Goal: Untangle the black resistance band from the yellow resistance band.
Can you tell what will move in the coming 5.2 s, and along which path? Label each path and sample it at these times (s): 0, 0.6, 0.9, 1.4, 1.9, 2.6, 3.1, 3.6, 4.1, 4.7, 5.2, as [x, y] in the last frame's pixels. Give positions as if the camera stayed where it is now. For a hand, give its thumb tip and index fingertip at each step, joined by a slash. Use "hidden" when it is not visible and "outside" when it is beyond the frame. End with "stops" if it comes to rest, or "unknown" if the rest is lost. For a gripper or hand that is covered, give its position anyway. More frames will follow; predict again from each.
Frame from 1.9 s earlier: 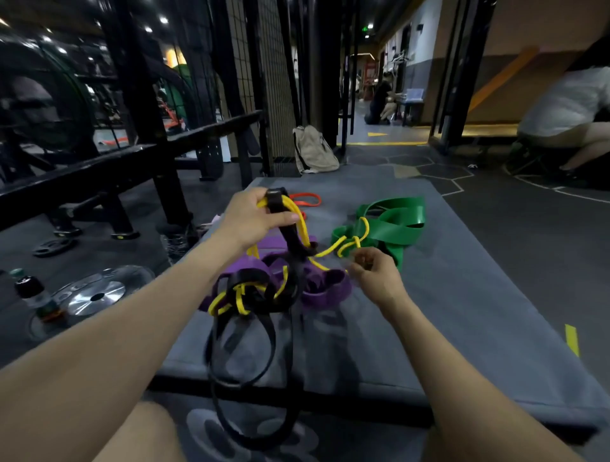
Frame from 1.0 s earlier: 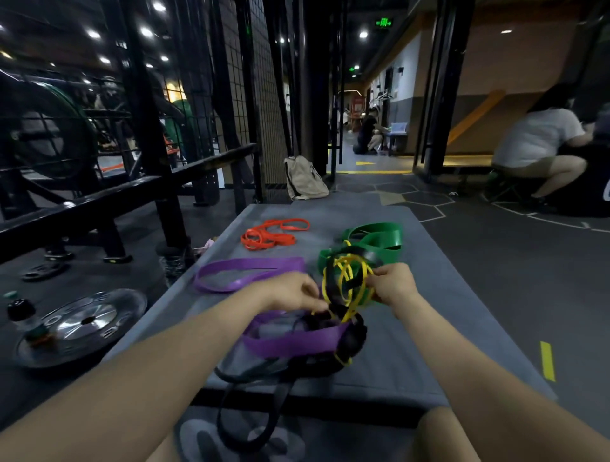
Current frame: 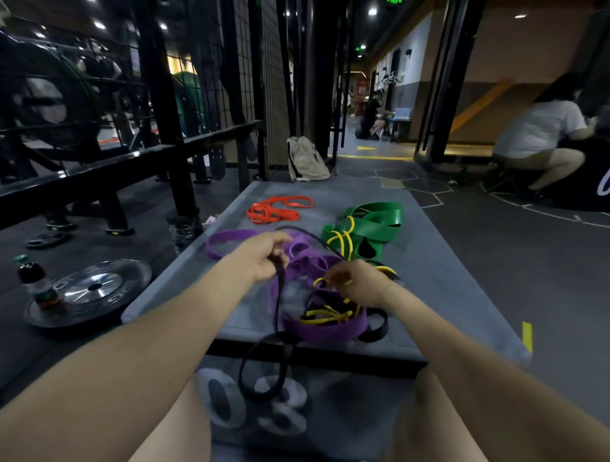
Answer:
black resistance band: [295, 319] [354, 312] [352, 310] [346, 297] [367, 300] [312, 278] [299, 274] [297, 310] [310, 293] [327, 292] [327, 292]
yellow resistance band: [334, 300] [357, 277] [357, 277] [357, 277] [346, 290] [301, 234] [282, 214] [274, 244] [312, 235] [333, 249] [321, 254]
purple resistance band: [297, 276] [297, 276] [293, 258] [275, 257] [291, 271] [261, 265] [259, 266] [257, 292] [272, 266] [284, 255] [272, 250]
left hand: [291, 244]/[284, 240] [360, 314]/[360, 297] [354, 298]/[346, 292] [264, 248]/[249, 244] [348, 292]/[332, 271] [275, 196]/[275, 210] [266, 181]/[272, 193] [275, 203]/[289, 205] [298, 264]/[290, 250] [280, 259]/[283, 270] [316, 260]/[317, 263]
right hand: [341, 288]/[326, 278] [393, 260]/[395, 255] [403, 248]/[405, 257] [410, 265]/[412, 265] [418, 279]/[434, 254] [384, 262]/[376, 244] [369, 234]/[366, 229] [265, 269]/[274, 269] [307, 197]/[316, 209] [342, 206]/[343, 213] [326, 224]/[327, 227]

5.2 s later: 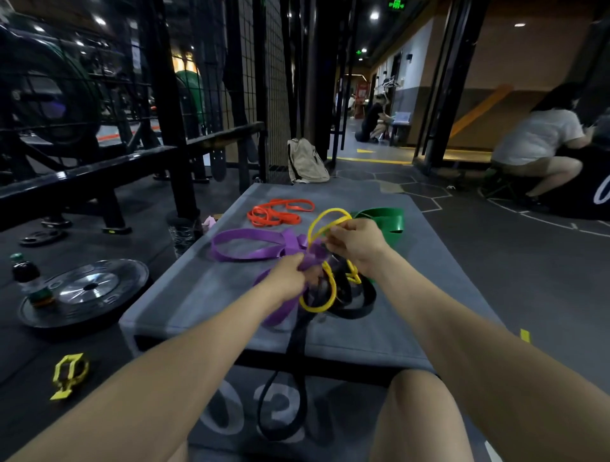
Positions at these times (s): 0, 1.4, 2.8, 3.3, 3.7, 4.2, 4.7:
black resistance band: [334, 300] [291, 316] [290, 289] [292, 289] [293, 287] [281, 294] [280, 289]
yellow resistance band: [326, 262] [274, 300] [279, 268] [282, 276] [280, 287] [270, 279] [272, 275]
purple resistance band: [276, 257] [243, 251] stops
left hand: [320, 267]/[321, 270] [254, 299]/[258, 290] [239, 255]/[249, 261] [274, 263]/[275, 258] [284, 254]/[287, 257] [273, 235]/[277, 237] [275, 260]/[276, 261]
right hand: [331, 231]/[332, 235] [291, 275]/[278, 266] [320, 235]/[318, 243] [318, 239]/[319, 247] [316, 233]/[321, 233] [276, 258]/[277, 260] [276, 246]/[279, 237]

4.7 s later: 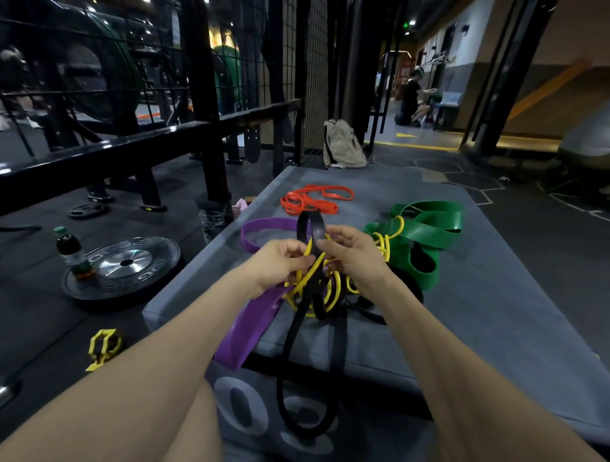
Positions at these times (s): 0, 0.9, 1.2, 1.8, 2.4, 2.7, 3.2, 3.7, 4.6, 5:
black resistance band: [319, 295] [345, 291] [351, 295] [346, 307] [353, 288] [349, 284] [346, 280] [375, 280] [383, 304] [391, 303]
yellow resistance band: [310, 278] [338, 274] [343, 275] [321, 267] [319, 258] [333, 272] [350, 304] [358, 298] [365, 291] [373, 295]
left hand: [315, 260]/[316, 262] [320, 279]/[317, 286] [336, 294]/[332, 295] [317, 266]/[320, 265] [294, 239]/[289, 230] [330, 259]/[336, 268] [319, 224]/[321, 224] [359, 260]/[349, 245] [338, 310]/[340, 293] [383, 295]/[371, 257]
right hand: [317, 243]/[321, 234] [408, 212]/[414, 221] [388, 218]/[401, 218] [319, 249]/[328, 261] [360, 219]/[367, 230] [365, 198]/[371, 207] [385, 207]/[379, 213] [379, 237]/[385, 235] [418, 283]/[427, 266] [446, 271]/[447, 267]

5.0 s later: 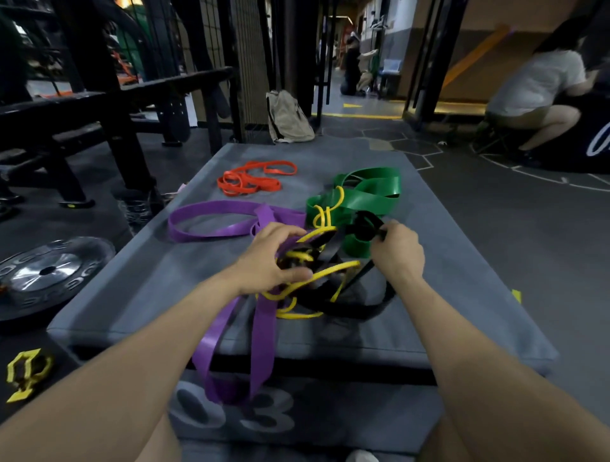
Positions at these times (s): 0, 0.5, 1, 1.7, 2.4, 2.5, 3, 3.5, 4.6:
black resistance band: [334, 276] [353, 283] [345, 287] [327, 275] [337, 281] [337, 282] [327, 265] [324, 260] [354, 252]
yellow resistance band: [310, 271] [321, 294] [310, 288] [310, 288] [301, 256] [302, 254] [281, 249] [279, 251] [312, 263]
purple resistance band: [246, 248] [246, 248] [264, 243] [246, 222] [219, 248] stops
left hand: [316, 271]/[308, 232] [302, 272]/[307, 237] [274, 245]/[260, 241] [227, 203]/[234, 195] [274, 251]/[267, 252] [269, 234]/[266, 245] [225, 210]/[232, 215] [202, 220]/[209, 229] [295, 249]/[290, 249]
right hand: [383, 237]/[384, 233] [388, 258]/[391, 226] [365, 259]/[368, 253] [328, 233]/[330, 237] [359, 254]/[365, 253] [366, 254]/[370, 252] [340, 280]/[350, 235] [358, 274]/[355, 255] [416, 234]/[400, 226]

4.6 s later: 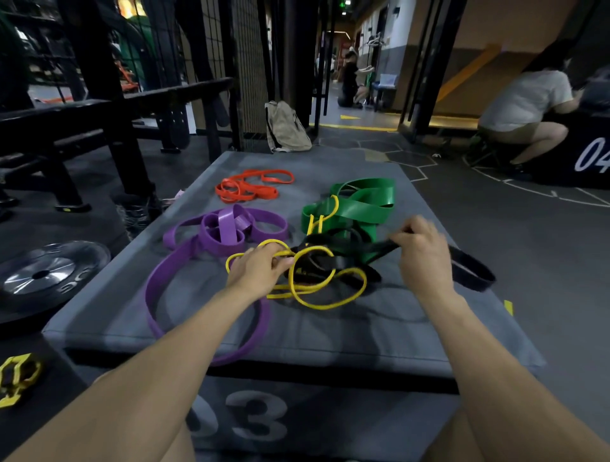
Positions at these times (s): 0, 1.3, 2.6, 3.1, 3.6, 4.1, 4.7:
black resistance band: [348, 259] [338, 286] [319, 280] [315, 284] [314, 261] [299, 218] [283, 225]
yellow resistance band: [307, 270] [325, 260] [313, 266] [306, 310] [294, 296] [262, 226] [254, 241]
left hand: [290, 256]/[286, 256] [327, 214]/[344, 211] [252, 301]/[248, 296] [270, 284]/[255, 253] [263, 268]/[257, 250] [221, 159]/[239, 150] [238, 202]/[243, 179]
right hand: [407, 243]/[393, 235] [322, 246]/[320, 251] [361, 259]/[359, 275] [326, 266]/[344, 235] [325, 256]/[332, 241] [351, 165]/[359, 158] [341, 142]/[348, 159]

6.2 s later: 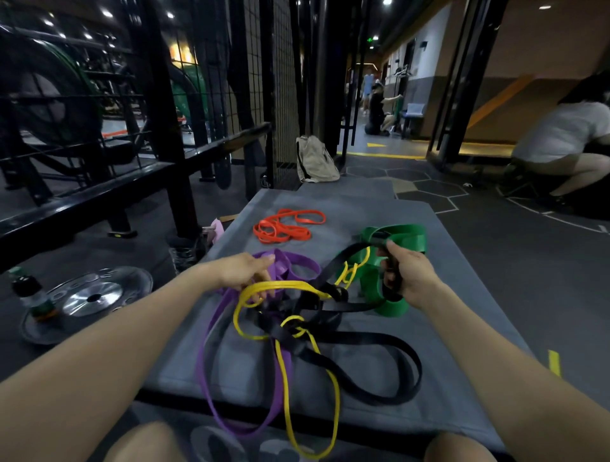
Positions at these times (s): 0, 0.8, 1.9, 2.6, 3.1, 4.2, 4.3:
black resistance band: [324, 324] [350, 326] [320, 325] [316, 324] [328, 324] [307, 324] [306, 325]
yellow resistance band: [286, 319] [298, 358] [298, 358] [298, 358] [298, 358] [304, 335] [303, 335]
left hand: [277, 259]/[272, 295] [347, 287]/[328, 304] [280, 232]/[275, 235] [299, 274]/[299, 255] [289, 334]/[289, 314] [285, 354]/[262, 334] [288, 365]/[264, 334]
right hand: [385, 242]/[377, 255] [396, 272]/[391, 283] [392, 282]/[397, 295] [319, 281]/[322, 276] [326, 269]/[337, 275] [336, 350]/[331, 347] [320, 354]/[325, 345]

